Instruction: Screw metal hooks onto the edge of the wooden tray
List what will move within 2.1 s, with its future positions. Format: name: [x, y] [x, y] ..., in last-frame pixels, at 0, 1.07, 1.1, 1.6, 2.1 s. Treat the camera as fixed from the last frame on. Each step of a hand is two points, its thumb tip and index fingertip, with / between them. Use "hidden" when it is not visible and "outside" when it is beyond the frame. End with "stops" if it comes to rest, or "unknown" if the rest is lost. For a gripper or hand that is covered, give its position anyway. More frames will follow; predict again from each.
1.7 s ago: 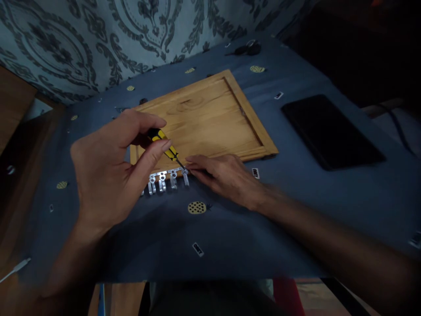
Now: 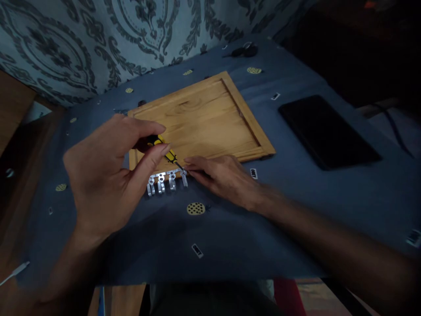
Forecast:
left hand: [165, 143]/[164, 135] [151, 141]/[154, 133] [151, 141]/[154, 133] [160, 144]/[162, 137] [166, 146]/[155, 139]

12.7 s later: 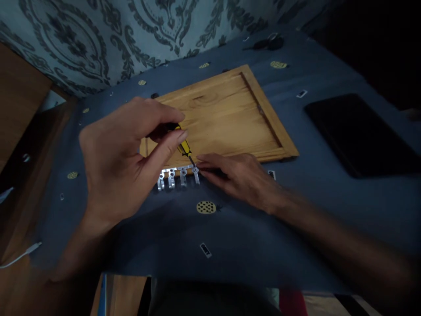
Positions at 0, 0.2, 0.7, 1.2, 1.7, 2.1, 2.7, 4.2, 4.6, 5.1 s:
left hand: [181, 128]/[189, 126] [181, 130]/[187, 128] [179, 128]/[188, 129] [181, 128]/[187, 129] [187, 131]/[188, 126] [185, 132]/[182, 126] [178, 129]/[178, 123] [189, 133]/[193, 126] [186, 135]/[190, 123] [189, 137]/[195, 124]
right hand: [203, 171]/[195, 164] [198, 181]/[192, 161] [198, 184]/[192, 160] stops

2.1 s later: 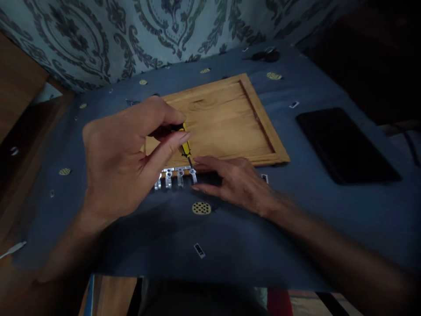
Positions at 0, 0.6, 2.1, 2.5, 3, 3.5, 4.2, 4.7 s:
left hand: [188, 133]/[185, 127] [181, 129]/[182, 124] [191, 134]/[197, 128] [188, 135]/[193, 124] [191, 138]/[198, 126] [190, 137]/[197, 128] [191, 131]/[199, 129] [190, 134]/[193, 123]

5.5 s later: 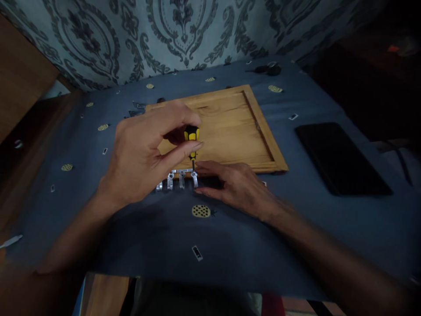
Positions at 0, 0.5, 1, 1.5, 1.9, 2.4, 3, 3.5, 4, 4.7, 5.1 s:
yellow and black screwdriver: [193, 149] [191, 148] [192, 148] [182, 138] [190, 145] [192, 146] [193, 147] [190, 143] [192, 145] [198, 149] [195, 150]
left hand: [200, 143]/[204, 133] [203, 141]/[199, 127] [204, 142]/[204, 126] [190, 127]/[180, 114] [191, 139]/[192, 121] [194, 141]/[192, 123] [195, 141]/[197, 125] [191, 137]/[194, 120] [192, 140]/[197, 123] [200, 140]/[207, 127] [196, 143]/[198, 128]

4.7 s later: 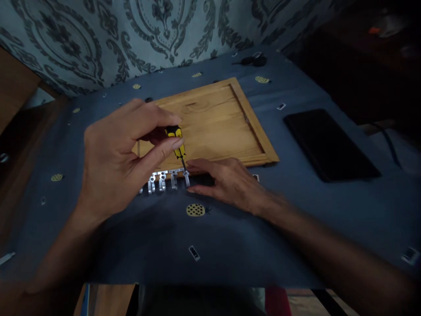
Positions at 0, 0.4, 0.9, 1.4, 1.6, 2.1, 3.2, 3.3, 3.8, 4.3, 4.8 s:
yellow and black screwdriver: [179, 148] [177, 150] [177, 150] [175, 148] [176, 149] [176, 149] [175, 148] [175, 148] [167, 144] [173, 148] [176, 150]
left hand: [181, 139]/[185, 125] [177, 142]/[177, 127] [178, 140]/[175, 131] [176, 139]/[175, 127] [178, 140]/[175, 129] [178, 140]/[174, 131] [174, 140]/[177, 125] [172, 140]/[174, 122] [167, 135]/[165, 117] [173, 139]/[173, 125] [180, 142]/[170, 134]

